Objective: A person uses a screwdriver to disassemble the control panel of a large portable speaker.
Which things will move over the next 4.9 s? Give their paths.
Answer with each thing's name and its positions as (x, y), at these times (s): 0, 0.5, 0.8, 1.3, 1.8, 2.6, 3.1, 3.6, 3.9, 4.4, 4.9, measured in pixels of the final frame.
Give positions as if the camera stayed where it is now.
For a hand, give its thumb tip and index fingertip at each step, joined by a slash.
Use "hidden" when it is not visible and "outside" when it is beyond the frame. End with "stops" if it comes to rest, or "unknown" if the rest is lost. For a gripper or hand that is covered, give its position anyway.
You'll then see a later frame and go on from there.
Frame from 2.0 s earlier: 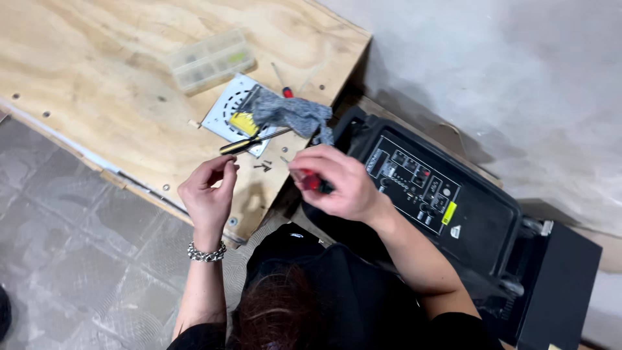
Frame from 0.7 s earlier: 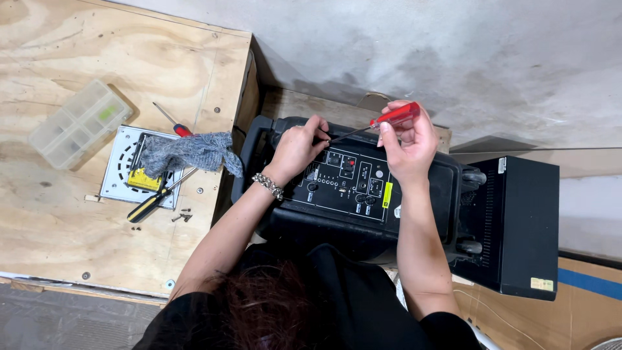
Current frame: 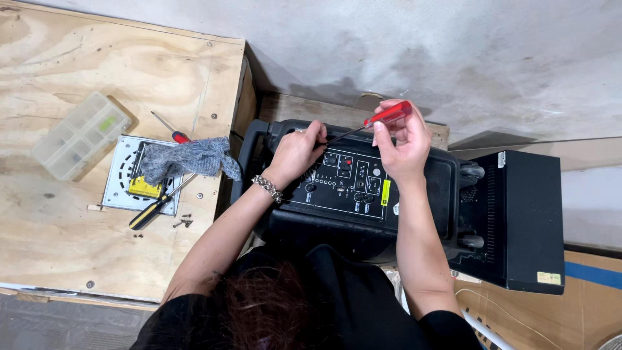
large screwdriver with translucent red handle: (376, 120) (376, 121) (376, 120) (363, 119) (368, 119) (364, 121) (352, 104) (350, 106) (338, 104) (345, 110) (354, 111)
left hand: (321, 152)/(321, 138) (322, 150)/(322, 137) (322, 150)/(322, 137) (320, 149)/(321, 138) (320, 149)/(321, 139) (321, 149)/(323, 139) (326, 147)/(331, 138) (323, 141)/(333, 131) (320, 146)/(332, 133) (309, 143)/(327, 131) (309, 143)/(327, 133)
right hand: (378, 122)/(384, 106) (380, 122)/(384, 106) (378, 123)/(383, 107) (362, 121)/(367, 104) (370, 120)/(371, 103) (358, 125)/(369, 100) (341, 102)/(350, 86) (332, 104)/(344, 82) (342, 105)/(335, 84) (342, 112)/(340, 85) (338, 110)/(352, 100)

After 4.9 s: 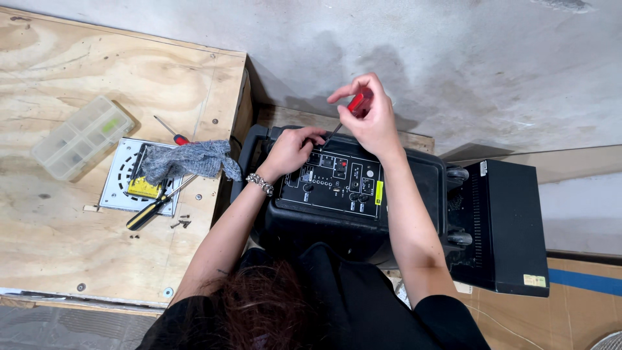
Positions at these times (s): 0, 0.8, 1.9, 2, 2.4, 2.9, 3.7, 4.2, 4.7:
large screwdriver with translucent red handle: (353, 107) (345, 105) (344, 112) (345, 112) (346, 109) (353, 108) (335, 112) (345, 104) (345, 104)
left hand: (308, 144)/(325, 134) (314, 146)/(329, 138) (325, 147)/(331, 143) (326, 147)/(331, 143) (326, 147)/(330, 144) (308, 131)/(318, 122) (309, 132)/(319, 127) stops
right hand: (339, 106)/(352, 96) (330, 109)/(345, 75) (339, 114)/(336, 97) (341, 116)/(336, 97) (343, 113)/(338, 84) (342, 99)/(357, 85) (339, 112)/(325, 97) (337, 104)/(344, 73) (343, 102)/(343, 76)

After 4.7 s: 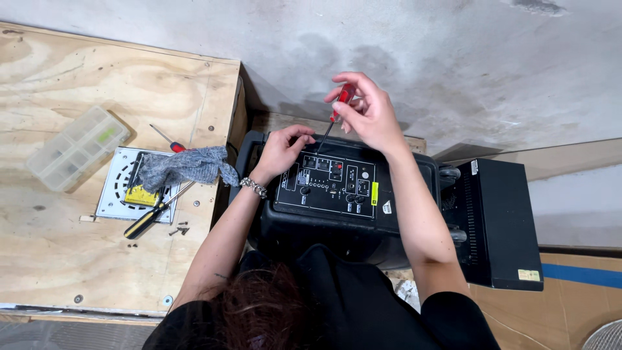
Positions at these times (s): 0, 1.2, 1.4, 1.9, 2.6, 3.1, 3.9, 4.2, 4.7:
large screwdriver with translucent red handle: (338, 107) (341, 111) (340, 112) (347, 114) (341, 116) (339, 114) (367, 104) (347, 122) (211, 199)
left hand: (305, 137)/(314, 132) (306, 139)/(315, 134) (305, 139)/(314, 134) (305, 140)/(314, 135) (306, 139)/(314, 134) (306, 139)/(314, 134) (299, 137)/(307, 130) (275, 189)/(282, 181) (194, 268)/(198, 260)
right hand: (336, 105)/(335, 80) (331, 109)/(329, 97) (344, 111)/(333, 93) (340, 112)/(341, 99) (338, 116)/(335, 98) (327, 108)/(332, 95) (371, 90)/(376, 86) (347, 99)/(340, 100) (209, 205)/(195, 201)

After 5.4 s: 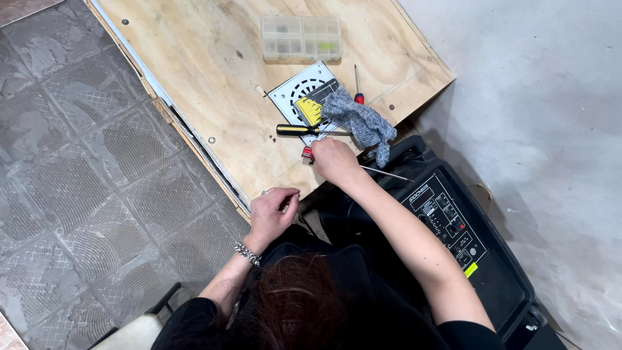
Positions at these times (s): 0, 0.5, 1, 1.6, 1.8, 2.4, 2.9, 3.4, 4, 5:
large screwdriver with translucent red handle: (311, 155) (310, 153) (395, 159) (451, 236) (439, 235) (423, 234) (438, 235) (542, 242) (517, 232) (506, 220)
small metal screw: hidden hidden hidden hidden hidden (414, 229) (425, 230) (425, 236) stops
left hand: (298, 194)/(300, 192) (304, 199)/(303, 196) (326, 194)/(324, 189) (415, 244)/(425, 231) (409, 251)/(418, 232) (403, 251)/(416, 232) (402, 251)/(415, 232) (407, 254)/(417, 235) stops
right hand: (323, 157)/(322, 158) (318, 158)/(319, 156) (392, 167)/(397, 163) (445, 240)/(444, 242) (433, 239)/(433, 242) (422, 235)/(421, 236) (424, 232)/(431, 235) (509, 224)/(524, 236) (491, 212)/(504, 230) (491, 217)/(507, 204)

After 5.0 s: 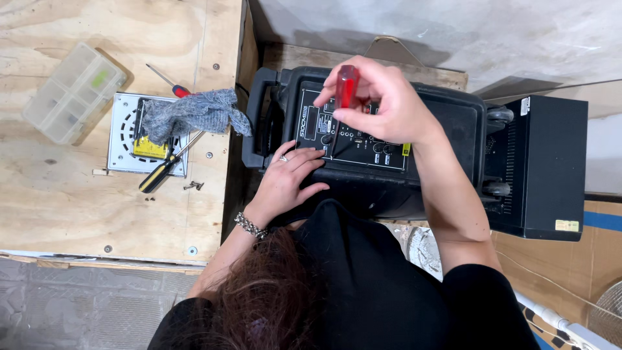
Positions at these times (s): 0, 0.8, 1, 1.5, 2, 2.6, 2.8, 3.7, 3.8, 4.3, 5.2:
large screwdriver with translucent red handle: (344, 102) (349, 97) (345, 95) (348, 114) (324, 141) (316, 125) (331, 115) (342, 105) (342, 105) (348, 109) (363, 103)
left hand: (330, 186)/(323, 163) (330, 187)/(323, 166) (330, 188)/(323, 165) (328, 187)/(323, 165) (329, 187)/(324, 163) (331, 142)/(326, 154) (348, 137)/(337, 146) (346, 136)/(353, 132) (341, 143)/(343, 137) (340, 149)/(349, 140) (317, 161)/(335, 148)
right hand: (332, 112)/(329, 89) (341, 98)/(341, 55) (331, 89)/(342, 52) (345, 116)/(358, 76) (336, 154)/(332, 118) (319, 133)/(308, 99) (333, 115)/(325, 83) (340, 104)/(334, 78) (338, 107)/(342, 76) (343, 110)/(335, 93) (368, 100)/(358, 56)

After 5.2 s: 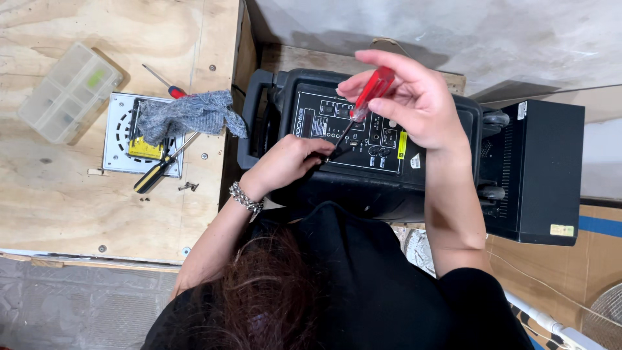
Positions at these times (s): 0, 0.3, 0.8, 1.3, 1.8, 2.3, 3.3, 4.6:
large screwdriver with translucent red handle: (363, 105) (362, 118) (356, 130) (352, 123) (352, 130) (355, 130) (347, 135) (356, 133)
small metal screw: (326, 160) (326, 160) (327, 160) (326, 161) (328, 168) (327, 170) (330, 171) (332, 174)
left hand: (317, 162)/(335, 149) (321, 160)/(335, 151) (323, 161)/(335, 157) (322, 160)/(336, 154) (313, 155)/(338, 142) (300, 157)/(323, 149) (303, 156)/(321, 153) (303, 156)/(321, 153)
right hand: (368, 102)/(359, 58) (368, 119)/(356, 81) (332, 137)/(349, 113) (340, 134)/(340, 98) (337, 140)/(344, 109) (344, 144)/(357, 109) (357, 137)/(341, 121) (336, 134)/(332, 111)

